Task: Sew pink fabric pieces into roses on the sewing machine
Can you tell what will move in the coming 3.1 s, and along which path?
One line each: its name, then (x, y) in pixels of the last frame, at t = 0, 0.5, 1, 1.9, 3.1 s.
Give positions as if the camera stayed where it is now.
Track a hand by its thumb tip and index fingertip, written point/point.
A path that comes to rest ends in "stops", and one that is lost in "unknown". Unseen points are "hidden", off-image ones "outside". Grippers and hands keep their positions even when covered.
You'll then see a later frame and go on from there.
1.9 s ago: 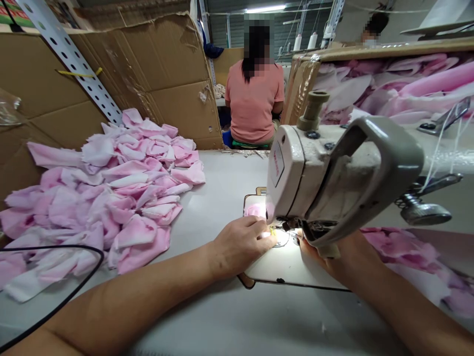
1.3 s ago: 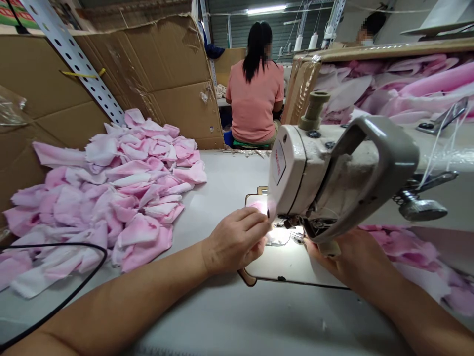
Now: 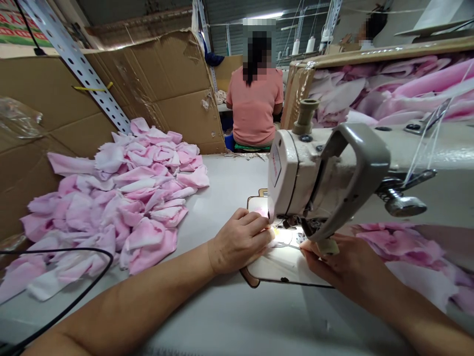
metal tweezers: (304, 249) (306, 260) (303, 241) (303, 248) (301, 238)
left hand: (270, 241)/(266, 241) (281, 244)/(267, 246) (280, 240)/(265, 246) (282, 250)/(277, 251) (278, 242)/(272, 245)
right hand: (307, 250)/(306, 257) (310, 258)/(321, 274) (319, 247)/(334, 261) (313, 253)/(316, 260) (312, 245)/(319, 254)

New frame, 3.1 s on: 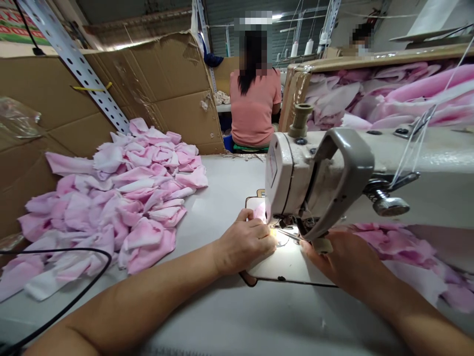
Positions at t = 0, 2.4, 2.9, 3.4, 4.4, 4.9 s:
metal tweezers: (298, 238) outside (460, 316) (436, 342) (307, 277) (306, 279)
pink fabric rose: (260, 216) (264, 223) (259, 226) (257, 226) (251, 231) (251, 231)
small pink fabric piece: hidden hidden hidden (383, 316) (277, 263) (277, 269)
left hand: (275, 242)/(269, 245) (268, 246)/(270, 255) (265, 250)/(270, 256) (267, 254)/(272, 254) (282, 271)/(273, 268) (283, 284)/(278, 269)
right hand: (309, 245)/(315, 254) (467, 296)/(443, 288) unknown

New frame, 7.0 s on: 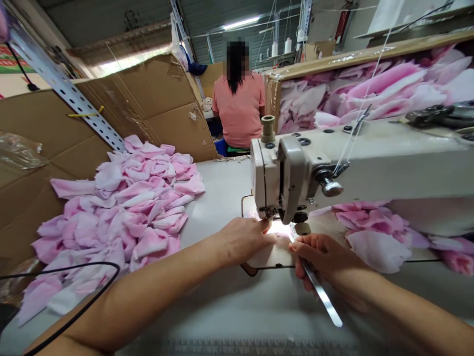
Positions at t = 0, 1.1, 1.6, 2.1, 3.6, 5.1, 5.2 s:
metal tweezers: (315, 282) (289, 287) (301, 293) (301, 253) (286, 244) (281, 247) (280, 246)
small pink fabric piece: (282, 240) (270, 243) (272, 249) (270, 241) (267, 238) hidden hidden
right hand: (288, 244)/(296, 261) (267, 244)/(272, 262) (275, 255)/(279, 268) (302, 255)/(299, 261) (297, 248)/(292, 251) (289, 245)/(295, 262) (289, 244)/(295, 262)

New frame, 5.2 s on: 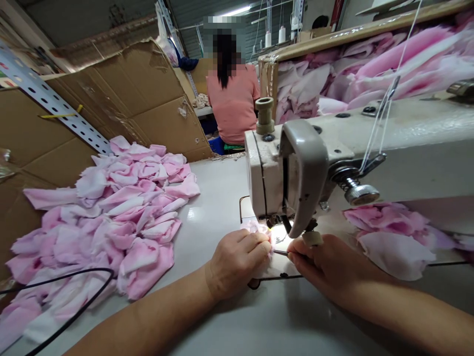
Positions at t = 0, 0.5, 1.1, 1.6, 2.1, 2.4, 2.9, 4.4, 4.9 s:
metal tweezers: (284, 253) (284, 253) (290, 244) (285, 241) (284, 240) (283, 239) (284, 242) hidden (292, 240)
right hand: (294, 252)/(302, 271) (295, 251)/(304, 273) (304, 246)/(310, 260) (310, 242)/(320, 255) unknown

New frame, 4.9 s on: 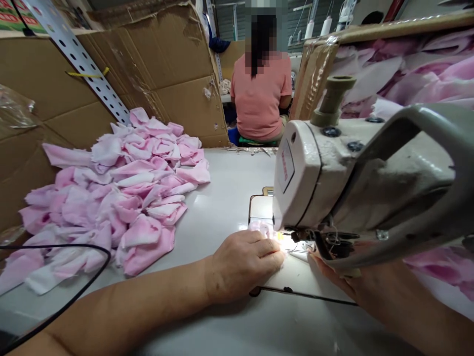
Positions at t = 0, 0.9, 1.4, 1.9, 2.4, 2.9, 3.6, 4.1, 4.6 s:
metal tweezers: (302, 251) (303, 241) (301, 241) (304, 251) (302, 245) (302, 246) (302, 245) (300, 238) (304, 251)
left hand: (278, 262)/(278, 266) (273, 249)/(282, 248) (273, 250)/(273, 253) (278, 257)/(276, 261) (277, 261)/(283, 262) (276, 263)/(291, 257) (278, 265)/(286, 257) (276, 260)/(279, 255) (273, 254)/(274, 257)
right hand: (322, 256)/(319, 255) (322, 250)/(315, 251) (321, 249)/(314, 248) (324, 263)/(330, 275) (317, 250)/(328, 266) (320, 254)/(330, 272) (318, 251)/(325, 265) (314, 244)/(312, 247) (321, 256)/(319, 262)

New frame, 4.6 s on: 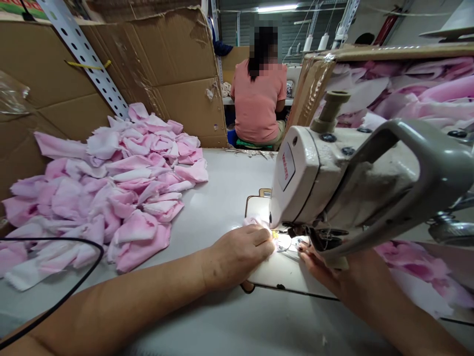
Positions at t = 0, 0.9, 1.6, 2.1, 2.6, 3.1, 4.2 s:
pink fabric rose: (256, 223) (260, 223) (257, 226) (256, 227) (256, 218) (255, 215) (245, 185)
left hand: (267, 252)/(268, 255) (275, 250)/(269, 258) (271, 283)/(272, 259) (265, 254)/(273, 257) (268, 280)/(274, 250) (270, 274)/(277, 247) (252, 233)/(260, 218)

